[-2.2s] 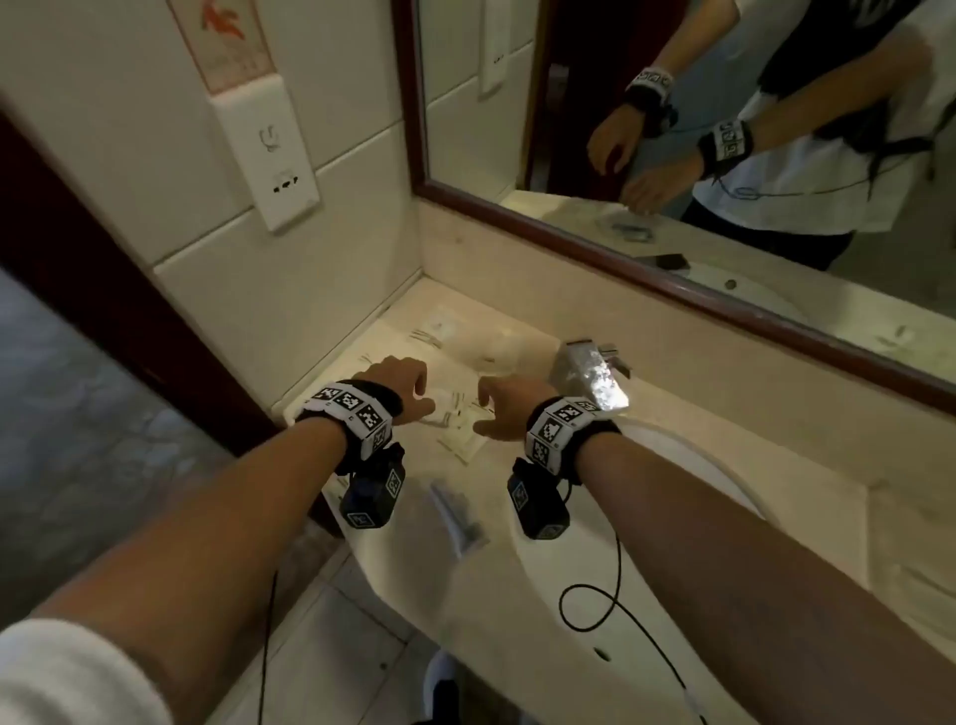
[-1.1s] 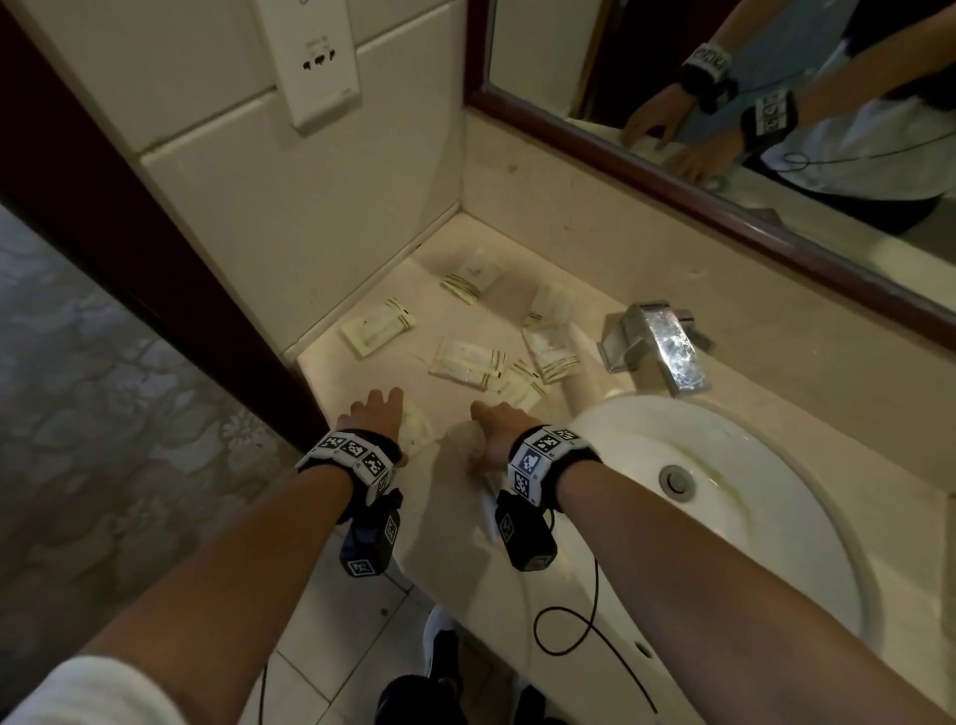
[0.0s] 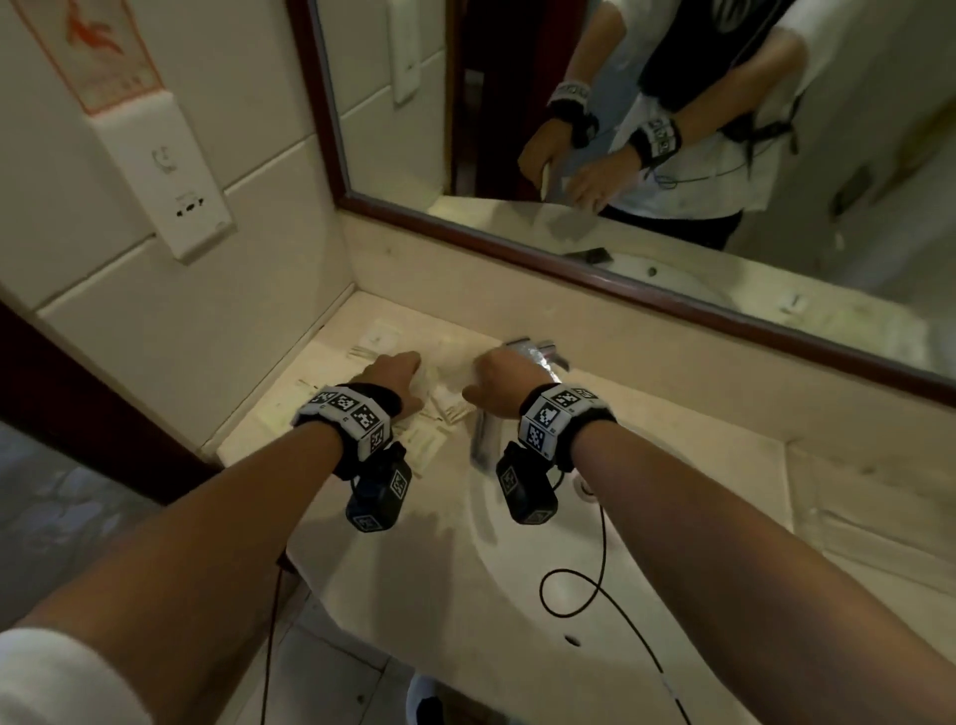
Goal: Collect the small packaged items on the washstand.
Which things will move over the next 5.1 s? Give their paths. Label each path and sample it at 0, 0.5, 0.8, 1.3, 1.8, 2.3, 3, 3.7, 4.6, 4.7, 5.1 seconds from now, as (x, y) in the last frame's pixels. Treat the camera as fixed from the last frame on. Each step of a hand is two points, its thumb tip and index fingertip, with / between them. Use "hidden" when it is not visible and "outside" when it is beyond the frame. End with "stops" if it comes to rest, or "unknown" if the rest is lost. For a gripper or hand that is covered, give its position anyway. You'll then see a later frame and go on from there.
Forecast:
blue razor in clear wrapper: (482, 435) (695, 457) (856, 526) outside outside outside outside outside outside outside outside
small cream toiletry packet: (420, 381) (615, 387) (740, 437) (876, 490) (889, 517) (882, 556) (898, 621) (881, 630) (868, 630) stops
left hand: (424, 400)/(413, 373) (613, 410)/(611, 384) (739, 460)/(734, 433) (875, 514)/(864, 490) (900, 535)/(886, 506) (887, 563)/(876, 527) (900, 612)/(905, 603) (865, 628)/(863, 601) (876, 611)/(878, 561) stops
right hand: (467, 388)/(485, 387) (687, 410)/(698, 404) (849, 472)/(857, 464) outside outside outside outside outside (952, 613)/outside (952, 615)/outside (950, 603)/outside

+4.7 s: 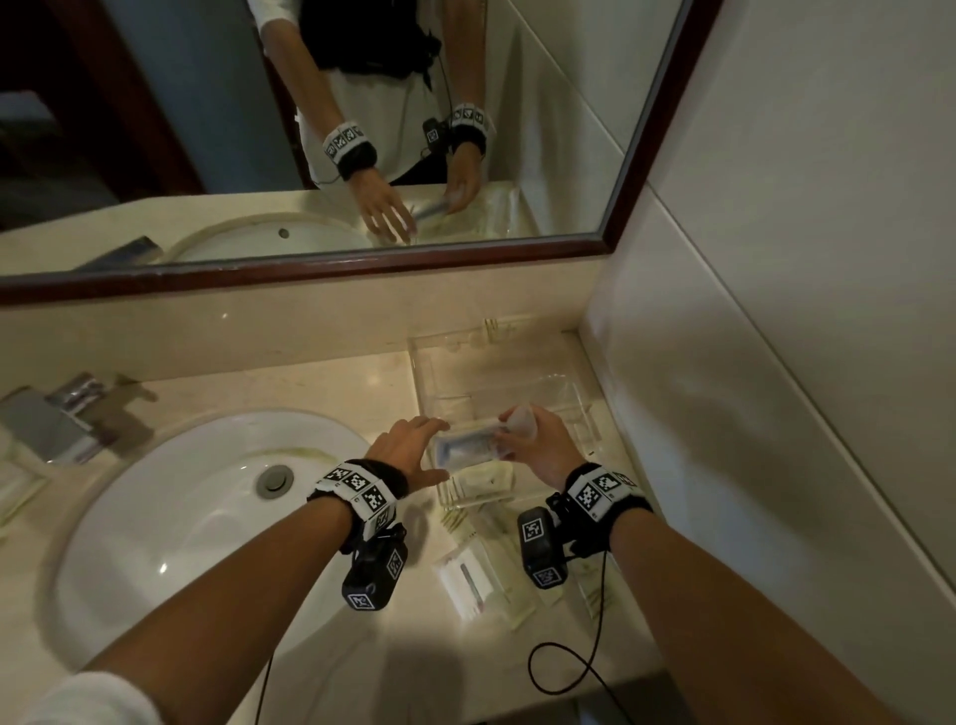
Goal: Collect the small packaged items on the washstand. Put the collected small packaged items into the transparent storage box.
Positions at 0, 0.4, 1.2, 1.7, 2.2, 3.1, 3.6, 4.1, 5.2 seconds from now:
left hand: (446, 472)/(447, 426) (449, 473)/(441, 430) (447, 470)/(453, 442) (448, 464)/(450, 454) (442, 455)/(446, 460) (335, 459)/(327, 453) (88, 533)/(77, 528) outside outside
right hand: (491, 440)/(501, 427) (497, 429)/(509, 421) (534, 438)/(530, 437) (533, 441)/(535, 449) (537, 436)/(541, 437) (404, 419)/(408, 416) (164, 478)/(174, 458) outside outside

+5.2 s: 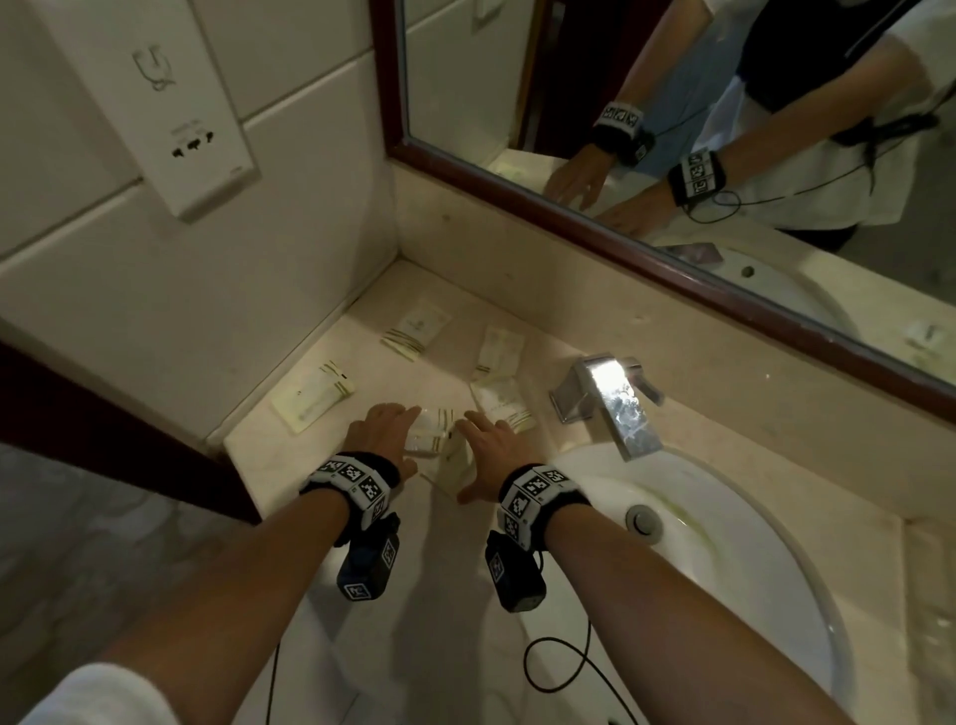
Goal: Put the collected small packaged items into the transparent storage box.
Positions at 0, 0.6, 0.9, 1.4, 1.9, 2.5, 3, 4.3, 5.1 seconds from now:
white packet with striped end: (427, 431) (417, 442) (420, 457) (443, 465) (570, 490) (919, 666) outside outside outside
small pale yellow packet: (456, 463) (449, 469) (462, 474) (500, 459) (639, 484) outside outside outside hidden
left hand: (413, 462)/(415, 405) (400, 481)/(390, 429) (403, 492)/(389, 440) (431, 492)/(413, 460) (546, 501)/(534, 495) (891, 647)/(865, 617) outside outside/(934, 657) outside
right hand: (462, 503)/(460, 428) (460, 502)/(458, 441) (462, 496)/(479, 453) (502, 476)/(512, 459) (640, 502)/(650, 482) outside outside outside outside

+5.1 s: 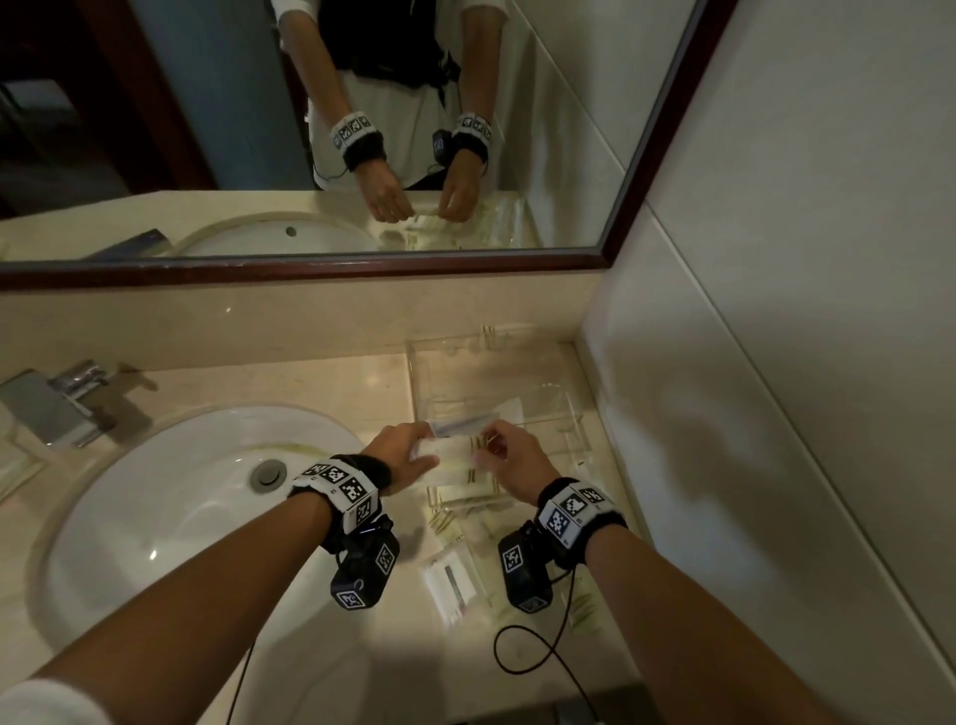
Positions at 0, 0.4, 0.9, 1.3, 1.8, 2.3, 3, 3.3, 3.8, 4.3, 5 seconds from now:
white packet with striped end: (451, 459) (463, 469) (465, 477) stops
white striped toiletry packet: (12, 469) (12, 469) (12, 469) (12, 469) (12, 469) (12, 469) (12, 469) outside outside outside outside
left hand: (435, 457)/(430, 439) (431, 462)/(431, 448) (435, 475)/(437, 471) (405, 454)/(405, 454) (217, 454)/(217, 456) outside outside outside outside outside outside
right hand: (476, 453)/(481, 450) (494, 453)/(495, 446) (494, 462)/(496, 447) (472, 435)/(479, 428) (316, 414)/(326, 399) (50, 468)/(77, 443) outside outside outside outside outside

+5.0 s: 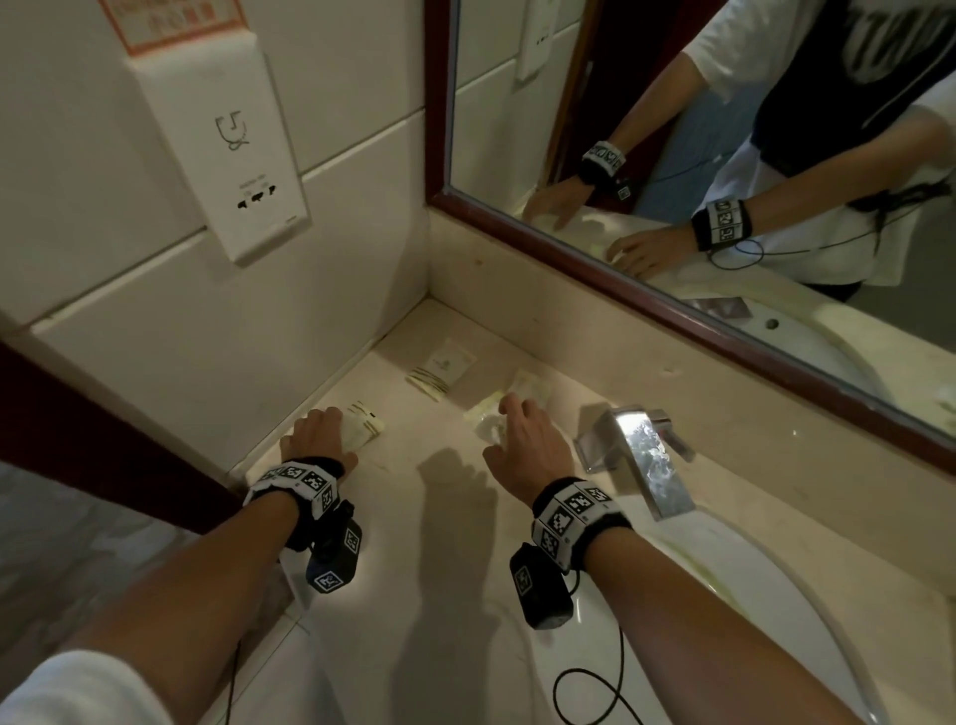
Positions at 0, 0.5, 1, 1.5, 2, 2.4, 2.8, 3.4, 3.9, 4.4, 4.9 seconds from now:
white striped toiletry packet: (488, 419) (503, 415) (679, 489) outside outside outside outside outside outside outside outside
cream packet with striped end: (353, 429) (405, 425) (601, 477) (953, 706) outside outside outside outside hidden hidden hidden
left hand: (353, 458)/(337, 422) (413, 454)/(393, 417) (606, 515)/(590, 458) outside/(933, 667) outside outside outside outside outside outside outside
right hand: (494, 448)/(501, 411) (513, 450)/(522, 415) (705, 547)/(726, 505) outside outside outside outside outside outside outside outside

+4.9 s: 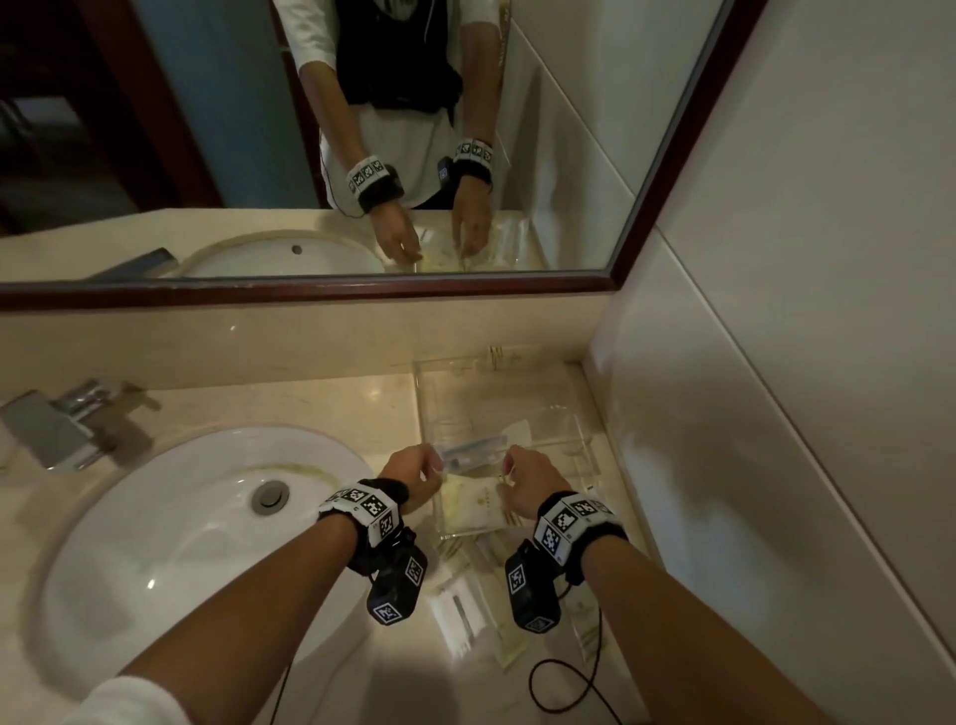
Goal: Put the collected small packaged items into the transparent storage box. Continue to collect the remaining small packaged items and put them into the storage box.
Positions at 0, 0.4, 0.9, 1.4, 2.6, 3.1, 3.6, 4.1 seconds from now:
left hand: (436, 475)/(439, 472) (459, 517)/(454, 497) (456, 514)/(454, 498) (456, 512)/(454, 479) (243, 468)/(245, 475) outside outside outside
right hand: (499, 482)/(506, 473) (483, 513)/(501, 478) (478, 513)/(483, 464) (475, 516)/(481, 474) (305, 456)/(317, 441) outside/(20, 480) outside outside

